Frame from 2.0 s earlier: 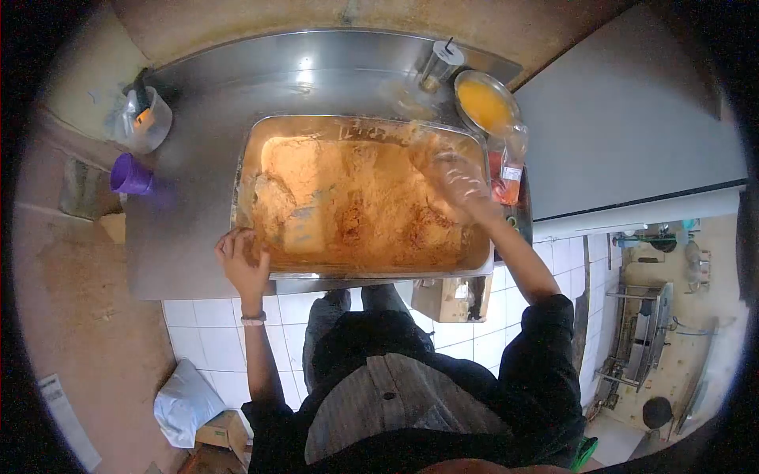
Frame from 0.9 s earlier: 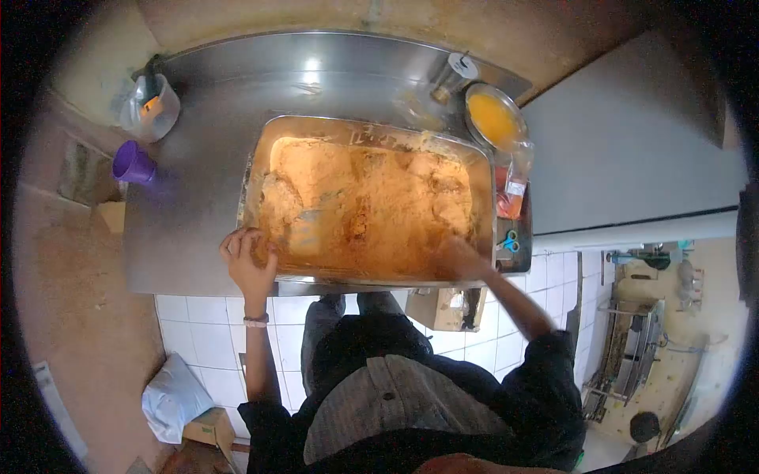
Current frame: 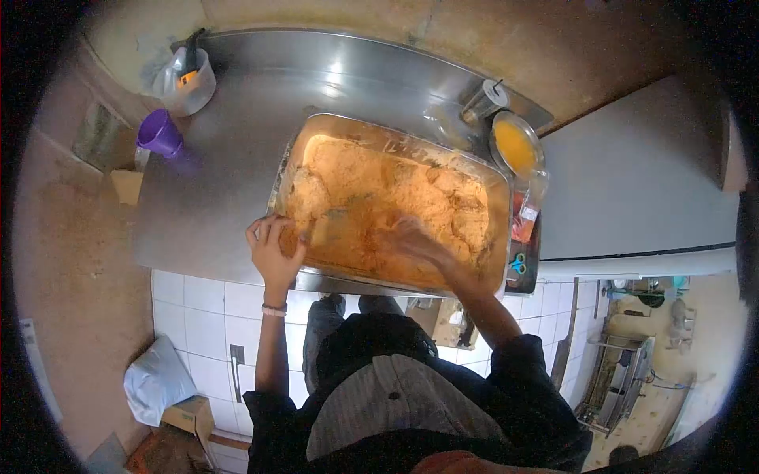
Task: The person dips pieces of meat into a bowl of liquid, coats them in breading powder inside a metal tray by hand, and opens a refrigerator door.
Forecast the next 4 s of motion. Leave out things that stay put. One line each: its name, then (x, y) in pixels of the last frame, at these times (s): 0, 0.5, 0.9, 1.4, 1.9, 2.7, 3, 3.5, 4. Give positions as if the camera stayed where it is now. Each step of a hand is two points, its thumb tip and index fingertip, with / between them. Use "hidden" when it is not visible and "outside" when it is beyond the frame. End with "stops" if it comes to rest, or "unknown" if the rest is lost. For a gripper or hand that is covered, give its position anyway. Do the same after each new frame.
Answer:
breaded meat cutlet: (374, 246) (352, 244) (334, 242) (311, 240) hidden hidden hidden (306, 239) (306, 239)
left hand: (298, 237)/(289, 225) (297, 240)/(290, 225) (298, 238)/(290, 226) (298, 237)/(291, 223) (297, 236)/(290, 223) (297, 239)/(290, 224) (298, 238)/(290, 225) (298, 237)/(289, 224) (417, 266)/(403, 242)
right hand: (382, 237)/(389, 240) (399, 234)/(404, 227) (407, 266)/(401, 254) (338, 243)/(339, 231) (401, 213)/(399, 214) (406, 219)/(405, 213) (369, 247)/(368, 239) (352, 244)/(350, 225) (412, 212)/(418, 197)

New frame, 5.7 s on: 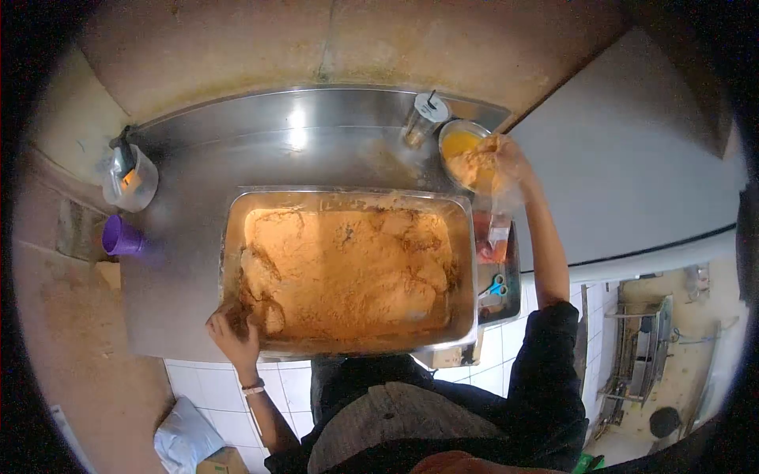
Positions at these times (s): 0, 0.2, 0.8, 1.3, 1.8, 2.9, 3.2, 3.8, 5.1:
breaded meat cutlet: (474, 165) (475, 156) (475, 159) (361, 233) (333, 259) hidden hidden hidden (291, 280)
right hand: (482, 154)/(482, 151) (487, 142)/(481, 138) (511, 134)/(513, 132) (395, 216)/(389, 211) (321, 277)/(320, 264) (378, 340)/(365, 326) (357, 330)/(345, 312) (324, 245)/(325, 223) (394, 341)/(384, 323)

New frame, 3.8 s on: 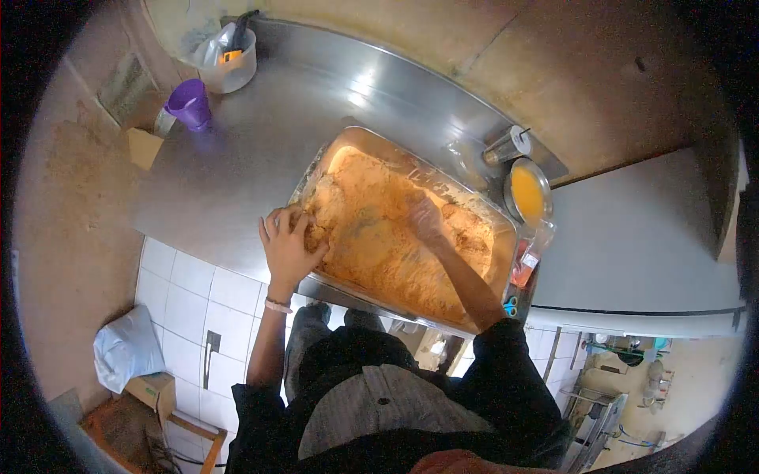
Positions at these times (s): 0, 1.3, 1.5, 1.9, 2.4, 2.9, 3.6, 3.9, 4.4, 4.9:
right hand: (398, 207)/(407, 189) (421, 317)/(417, 297) (414, 318)/(410, 300) (379, 249)/(377, 232) (386, 230)/(387, 217) (398, 258)/(398, 242) (415, 239)/(401, 234) (372, 202)/(362, 198) (405, 213)/(395, 206) (369, 258)/(369, 252)

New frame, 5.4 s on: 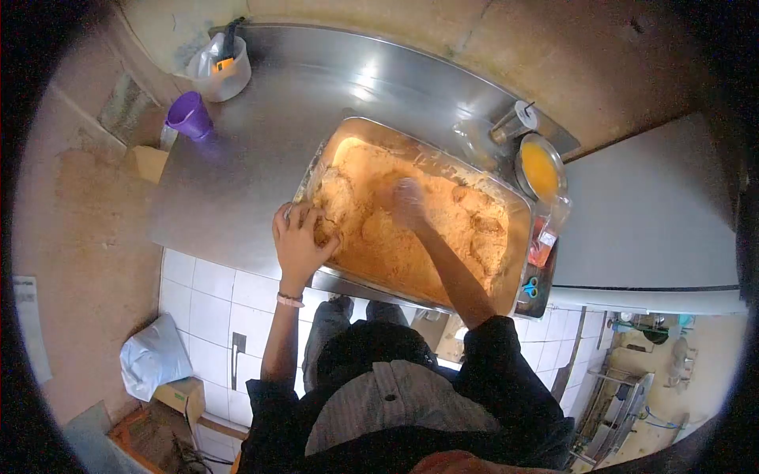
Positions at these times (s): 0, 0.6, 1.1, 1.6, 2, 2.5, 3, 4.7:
left hand: (332, 235)/(320, 217) (332, 235)/(321, 216) (331, 234)/(321, 215) (404, 272)/(392, 246) (430, 273)/(426, 266) (450, 308)/(448, 300) (320, 217)/(304, 195) (314, 221)/(299, 196)
right hand: (386, 194)/(384, 187) (417, 254)/(416, 240) (365, 233)/(361, 217) (415, 200)/(409, 196) (446, 227)/(444, 219) (450, 235)/(460, 219) (387, 240)/(391, 214) (504, 236)/(500, 228)

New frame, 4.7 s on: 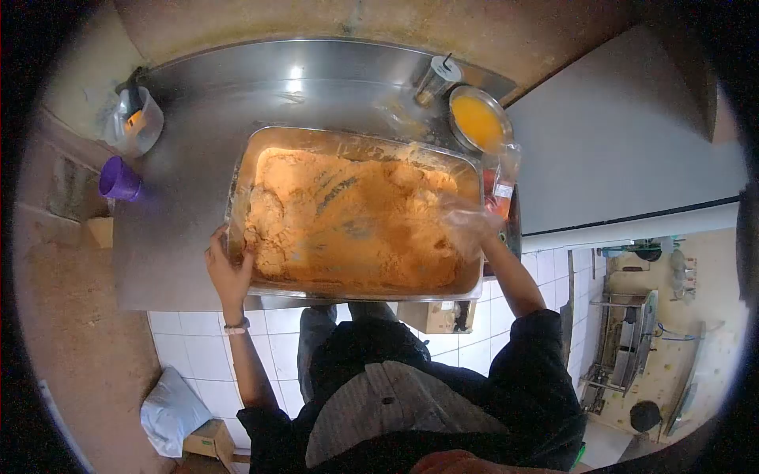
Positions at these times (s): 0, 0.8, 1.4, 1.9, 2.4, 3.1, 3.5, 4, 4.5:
breaded meat cutlet: (432, 209) (385, 212) (385, 212) (385, 212) (379, 217) (374, 226) (367, 225) (348, 212) hidden
right hand: (449, 203)/(443, 196) (406, 277)/(400, 263) (401, 282)/(390, 273) (389, 258)/(384, 242) (391, 254)/(402, 232) (379, 276)/(378, 269) (345, 280)/(346, 270) (351, 259)/(345, 247) (339, 216)/(337, 187)

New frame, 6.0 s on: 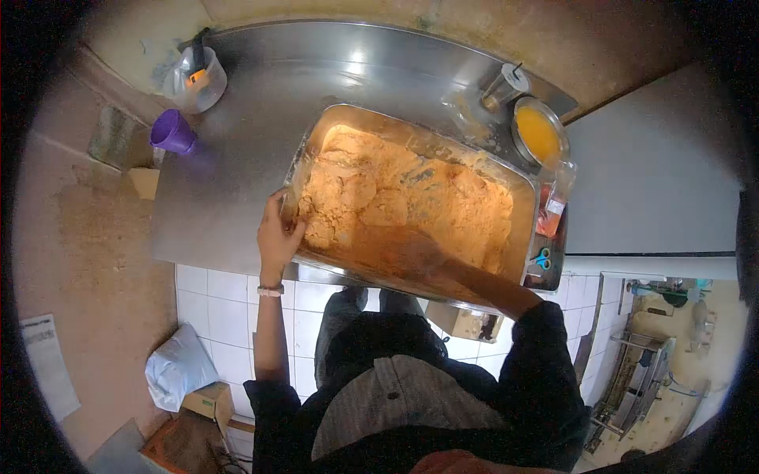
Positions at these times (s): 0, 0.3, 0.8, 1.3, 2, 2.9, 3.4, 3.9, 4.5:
breaded meat cutlet: (384, 211) (387, 216) (391, 218) (419, 212) (422, 221) (411, 163) (403, 166) stops
right hand: (395, 260)/(389, 244) (392, 226)/(394, 207) (378, 225)/(384, 203) (450, 237)/(446, 218) (433, 218)/(429, 204) (414, 177)/(420, 166) (411, 222)/(419, 198) (458, 237)/(447, 233) (444, 193)/(458, 186)

